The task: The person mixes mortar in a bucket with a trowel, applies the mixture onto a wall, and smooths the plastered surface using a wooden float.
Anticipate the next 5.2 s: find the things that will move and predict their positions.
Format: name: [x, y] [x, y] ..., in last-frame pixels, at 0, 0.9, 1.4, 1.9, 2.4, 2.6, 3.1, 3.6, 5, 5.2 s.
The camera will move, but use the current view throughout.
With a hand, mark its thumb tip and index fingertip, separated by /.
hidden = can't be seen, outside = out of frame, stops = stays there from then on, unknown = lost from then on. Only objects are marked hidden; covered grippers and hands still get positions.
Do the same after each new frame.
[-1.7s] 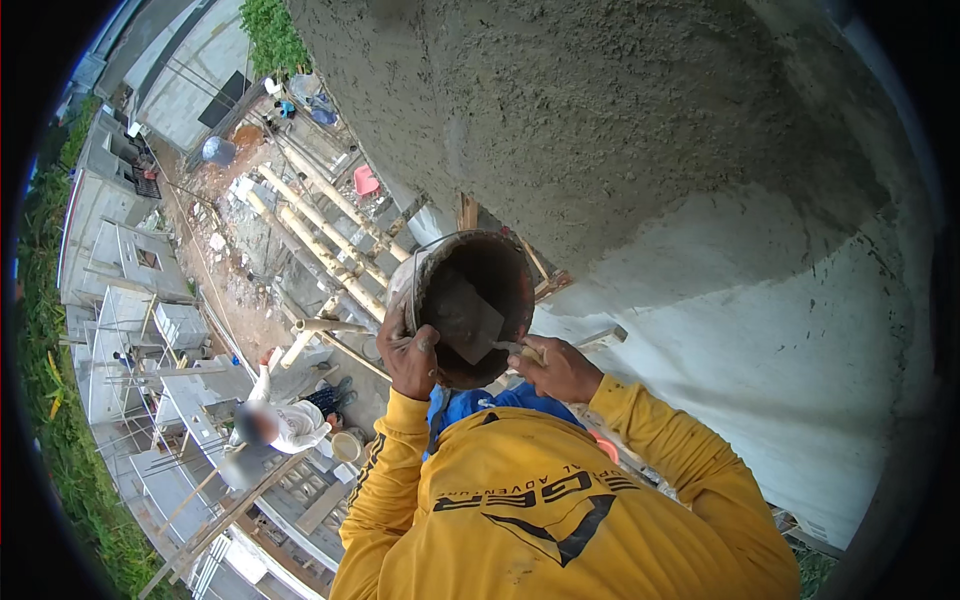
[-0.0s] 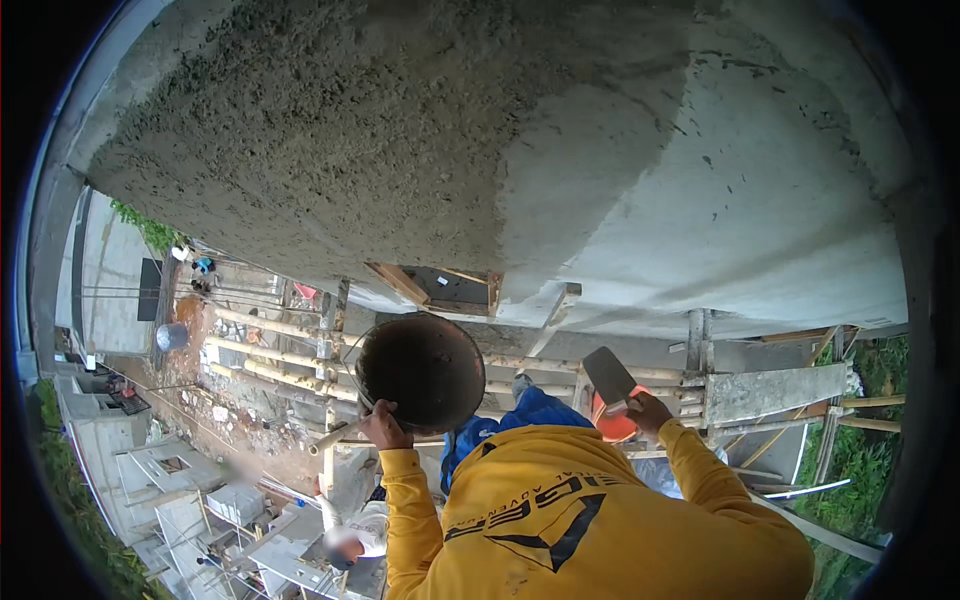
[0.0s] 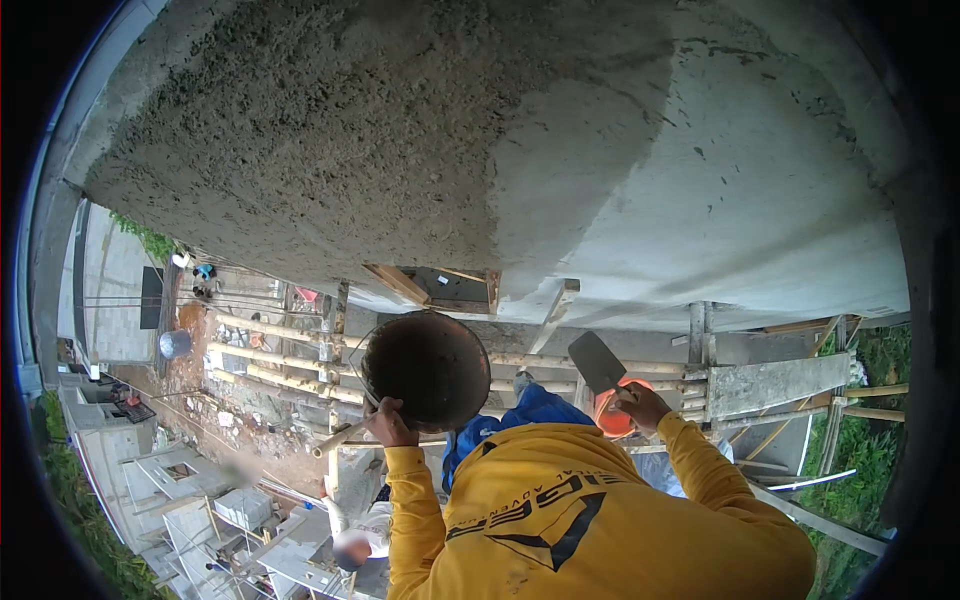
dark mortar bucket: [426, 371] [515, 335] [638, 339] [690, 388] [679, 404] [673, 402] [659, 382] stops
metal trowel with wooden handle: [605, 371] [542, 367] [633, 369] [691, 418] [677, 430] [671, 425] [661, 410] [661, 410] hidden hidden
wooden plastering float: hidden [581, 401] [581, 401] [581, 401] [581, 401] [581, 401] [584, 392] [616, 362] [484, 307] [500, 304]
left hand: [399, 410]/[394, 405] [428, 351]/[432, 341] [528, 337]/[527, 313] [469, 307]/[462, 292] [460, 306]/[451, 290] [463, 307]/[455, 292] [492, 318]/[491, 304] [502, 325]/[506, 311] [499, 330]/[496, 330] [504, 340]/[499, 334]
right hand: [621, 409]/[622, 398] [520, 396]/[522, 375] [622, 391]/[629, 380] [684, 414]/[685, 413] [671, 427]/[672, 426] [668, 428]/[667, 427] [576, 416]/[591, 407] [592, 384]/[600, 381] [622, 371]/[622, 367] [618, 369]/[619, 364]

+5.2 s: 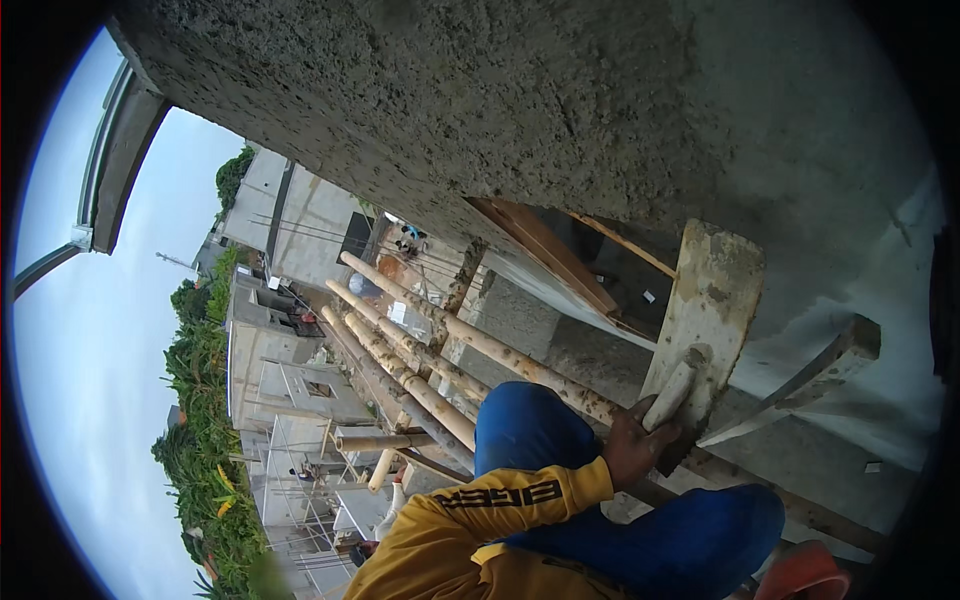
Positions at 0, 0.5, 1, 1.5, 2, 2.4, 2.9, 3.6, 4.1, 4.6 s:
wooden plastering float: [698, 342] [694, 323] [656, 401] [681, 391] [692, 405] [688, 416] [700, 431] [671, 392] [691, 372] [768, 272]
clear plastic cup: hidden hidden [864, 488] [779, 424] [740, 435] [735, 439] [748, 442] hidden hidden hidden
left hand: [675, 427]/[672, 406] [659, 392]/[659, 377] [614, 382]/[648, 372] [644, 378]/[665, 381] [656, 392]/[688, 389] [659, 407]/[689, 402] [666, 423]/[692, 421] [641, 388]/[660, 385] [678, 406]/[680, 395] [763, 374]/[762, 324]

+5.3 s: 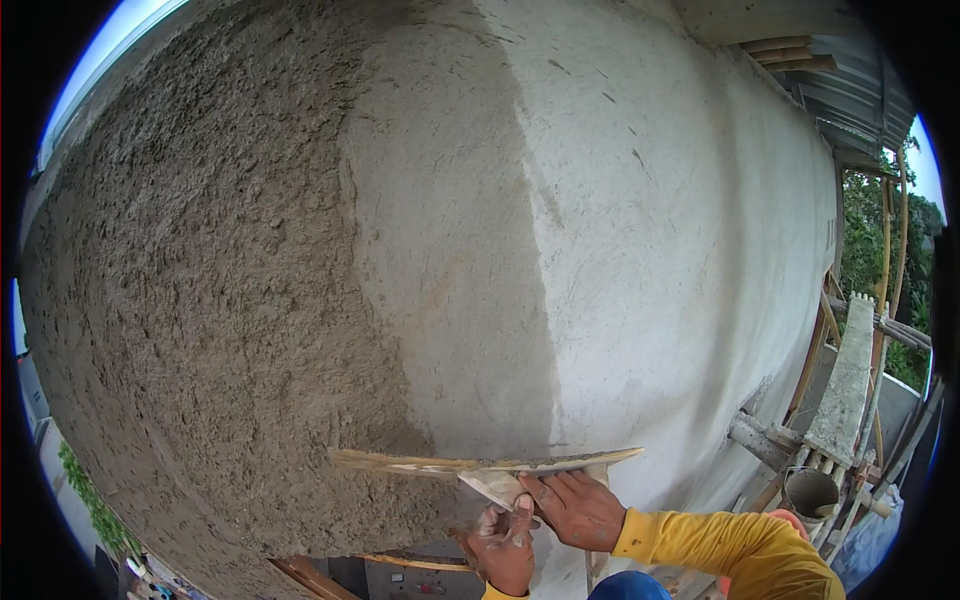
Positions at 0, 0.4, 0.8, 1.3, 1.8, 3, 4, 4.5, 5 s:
wooden plastering float: [489, 468] [601, 171] [541, 53] [491, 53] [440, 64] [362, 72] [428, 112] [404, 165] [459, 290]
left hand: [518, 502]/[516, 498] [528, 551]/[524, 548] [564, 565]/[565, 559] outside [575, 532]/[578, 537] outside outside outside outside
right hand: [541, 514]/[526, 474] [617, 200]/[625, 192] [543, 49]/[558, 54] [476, 39]/[503, 33] [416, 49]/[452, 42] [358, 55]/[384, 35] [427, 115]/[440, 103] [406, 179]/[422, 141] [472, 343]/[488, 291]

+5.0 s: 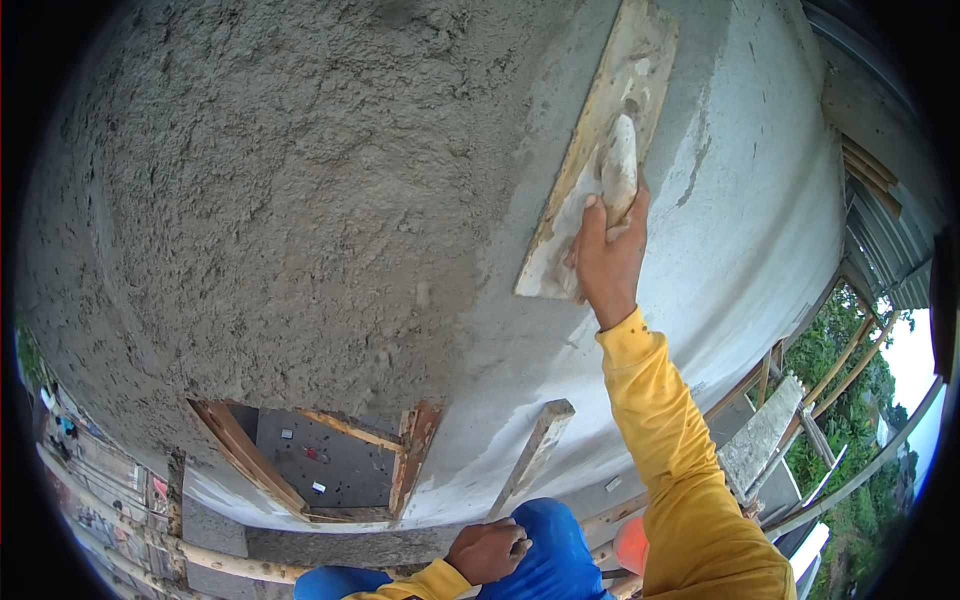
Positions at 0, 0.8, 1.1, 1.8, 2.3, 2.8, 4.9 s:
wooden plastering float: [600, 150] [553, 198] [499, 326] [510, 289] outside outside [432, 73]
left hand: [531, 546]/[522, 541] [539, 545]/[529, 543] [548, 534]/[539, 531] [509, 501]/[499, 501] [479, 483]/[471, 483] [479, 481]/[469, 478] [515, 513]/[497, 518]
right hand: [590, 205]/[622, 167] [544, 253]/[580, 215] [475, 388]/[504, 359] [466, 359]/[505, 331] outside outside [515, 149]/[513, 86]

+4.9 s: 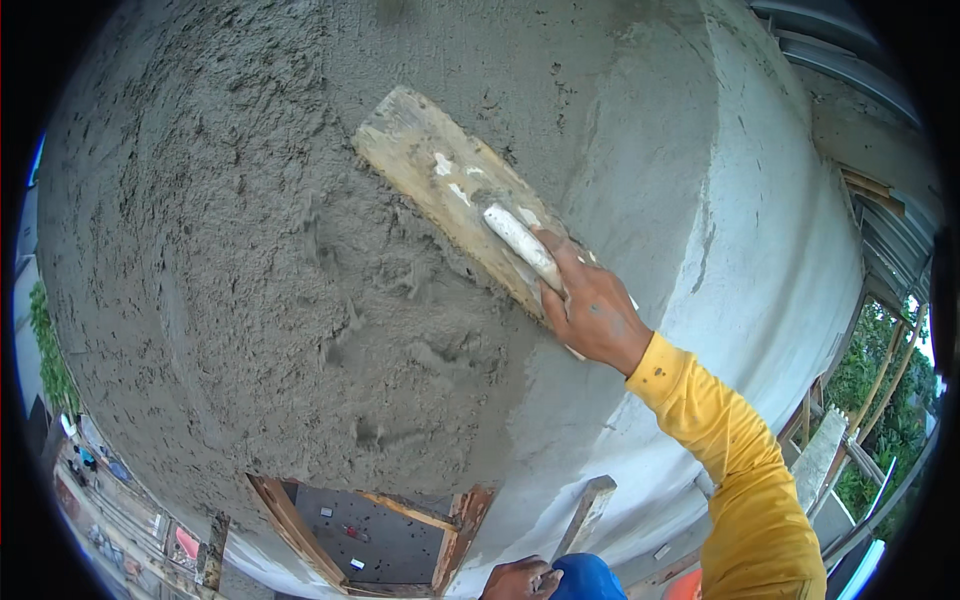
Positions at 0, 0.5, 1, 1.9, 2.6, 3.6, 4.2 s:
wooden plastering float: [480, 213] [562, 179] [454, 397] [418, 428] [631, 249] [424, 21] hidden
left hand: [563, 574]/[546, 580] [588, 596]/[574, 597] [598, 598]/[586, 599] [600, 573]/[588, 574] [550, 566]/[544, 563] [529, 540]/[524, 535] [575, 543]/[568, 542]
right hand: [552, 275]/[547, 221] [561, 179]/[563, 143] [504, 466]/[498, 416] [477, 480]/[460, 437] [643, 314]/[659, 272] [460, 2]/outside unknown

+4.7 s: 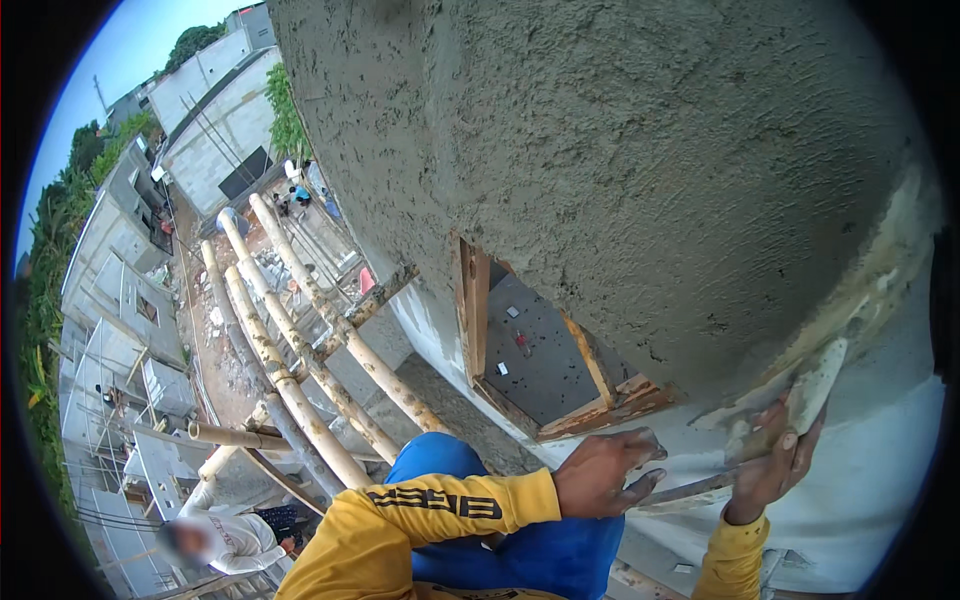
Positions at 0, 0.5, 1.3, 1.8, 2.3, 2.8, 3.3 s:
wooden plastering float: [833, 333] [462, 190] [447, 179] [449, 57] outside outside outside
left hand: [650, 481]/[655, 454] [471, 338]/[465, 312] [446, 219]/[443, 212] [441, 109]/[430, 102] [416, 3]/[408, 4] outside outside
right hand: [799, 432]/[815, 386] [538, 412]/[538, 345] [539, 455]/[537, 443] [513, 424]/[507, 418] [505, 441]/[507, 437] [503, 445]/[505, 441] [494, 441]/[502, 443]

